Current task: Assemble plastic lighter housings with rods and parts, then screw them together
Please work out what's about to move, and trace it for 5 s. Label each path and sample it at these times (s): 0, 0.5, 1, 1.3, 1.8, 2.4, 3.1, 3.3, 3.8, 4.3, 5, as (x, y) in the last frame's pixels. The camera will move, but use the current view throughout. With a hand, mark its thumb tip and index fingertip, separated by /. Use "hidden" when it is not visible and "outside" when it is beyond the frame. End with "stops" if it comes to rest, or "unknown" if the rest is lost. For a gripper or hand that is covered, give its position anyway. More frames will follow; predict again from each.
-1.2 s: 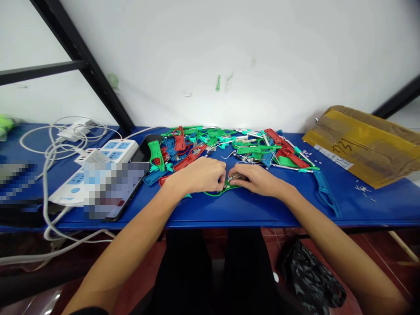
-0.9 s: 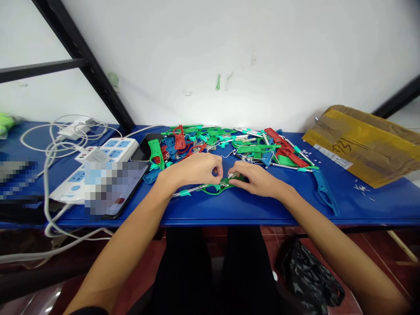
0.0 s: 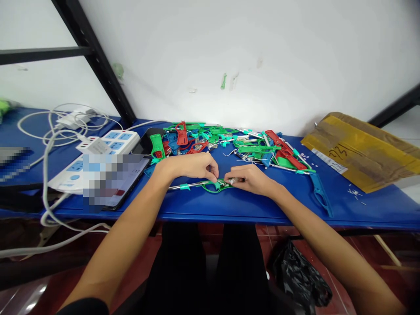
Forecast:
right hand: (230, 182)/(225, 185) (227, 180)/(224, 178) (230, 178)/(225, 175) (231, 180)/(226, 177) (230, 180)/(224, 177) (230, 179)/(225, 176) (230, 180)/(225, 176) (230, 179)/(224, 177) (230, 180)/(221, 178) stops

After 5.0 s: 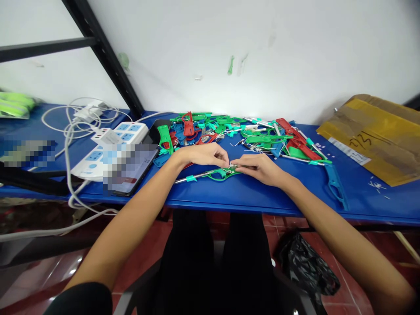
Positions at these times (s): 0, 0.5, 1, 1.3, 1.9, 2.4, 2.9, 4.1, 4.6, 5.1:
left hand: (228, 169)/(225, 169) (229, 168)/(227, 169) (220, 181)/(218, 170) (218, 182)/(220, 172) (218, 181)/(221, 171) (217, 182)/(221, 170) (217, 181)/(221, 171) (228, 180)/(232, 171) stops

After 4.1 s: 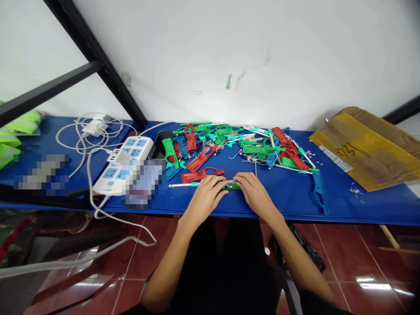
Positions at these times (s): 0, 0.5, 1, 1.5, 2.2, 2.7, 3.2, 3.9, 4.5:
right hand: (237, 183)/(230, 180) (237, 184)/(231, 180) (236, 185)/(231, 180) (236, 185)/(231, 181) (237, 185)/(231, 182) (236, 190)/(228, 185) (245, 191)/(230, 186) (240, 188)/(234, 181) (240, 190)/(227, 182)

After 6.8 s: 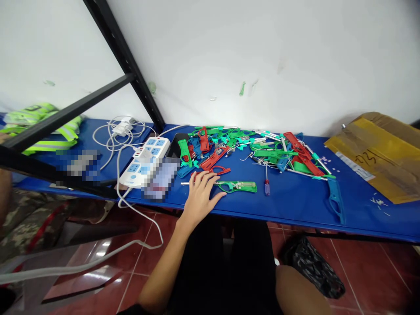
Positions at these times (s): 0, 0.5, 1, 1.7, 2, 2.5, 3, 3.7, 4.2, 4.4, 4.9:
green lighter housing with metal rod: (228, 186) (229, 185) (228, 186) (226, 187) (226, 187) (223, 188) (222, 185) (219, 187) (221, 187) (223, 187) (225, 188)
green lighter cover half: (268, 154) (268, 154) (268, 154) (260, 193) (233, 203) (241, 178) (231, 182) (227, 185) (226, 186) (228, 185) (235, 185)
left hand: (225, 192)/(221, 177) (221, 188)/(220, 176) (220, 188)/(220, 178) (223, 198)/(223, 181) (235, 213)/(244, 203) (208, 178)/(209, 178) (218, 185)/(218, 178) (218, 186)/(219, 175) (217, 185)/(221, 182) stops

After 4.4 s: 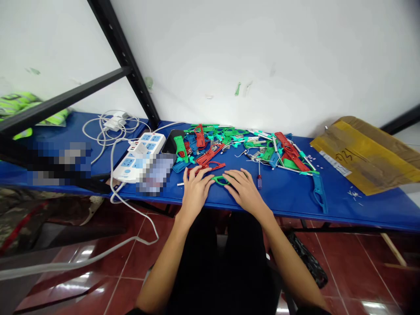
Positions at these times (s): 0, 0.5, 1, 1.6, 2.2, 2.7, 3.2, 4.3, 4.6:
green lighter housing with metal rod: (219, 181) (221, 181) (220, 182) (222, 184) (224, 182) (232, 187) (240, 188) (244, 212) (252, 209)
green lighter cover half: (223, 180) (230, 180) (229, 180) (231, 184) (229, 193) (236, 205) (239, 222) (244, 229) (251, 226)
left hand: (213, 181)/(217, 177) (212, 179)/(216, 176) (212, 180)/(216, 177) (212, 181)/(215, 180) (211, 173)/(218, 163) (233, 181)/(242, 186) (246, 192)/(253, 187) (244, 190)/(254, 198) (258, 198)/(264, 206)
right hand: (226, 185)/(220, 176) (240, 182)/(236, 174) (238, 181)/(235, 175) (241, 186)/(236, 179) (234, 200)/(230, 212) (238, 207)/(231, 221) (243, 206)/(234, 226) (247, 218)/(235, 240) (255, 218)/(242, 242)

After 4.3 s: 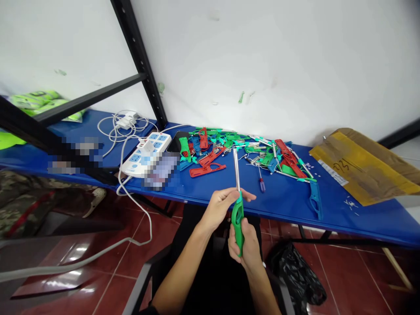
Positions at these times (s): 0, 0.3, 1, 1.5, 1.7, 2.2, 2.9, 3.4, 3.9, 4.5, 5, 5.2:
green lighter housing with metal rod: (239, 208) (247, 207) (248, 199) (242, 202) (241, 205) (227, 214) (220, 202) (220, 203) (223, 206) (223, 195) (200, 174) (211, 174)
green lighter cover half: (238, 225) (244, 222) (247, 214) (241, 218) (242, 222) (234, 230) (226, 221) (224, 224) (227, 221) (229, 204) (209, 189) (218, 187)
left hand: (240, 189)/(250, 197) (252, 196)/(259, 204) (258, 171)/(252, 192) (255, 177)/(252, 198) (252, 184)/(259, 210) (224, 207)/(233, 209) (214, 202)/(226, 191) (218, 182)/(229, 192) (225, 194)/(233, 199) (221, 191)/(232, 190) (192, 157)/(200, 169) (208, 164)/(212, 165)
right hand: (242, 216)/(230, 237) (249, 217)/(236, 240) (250, 203)/(238, 226) (245, 205)/(234, 228) (243, 207)/(236, 233) (238, 234)/(225, 207) (228, 211)/(216, 199) (229, 204)/(214, 199) (230, 209)/(220, 206) (225, 219)/(221, 199) (348, 200)/(354, 209) (348, 196)/(347, 206)

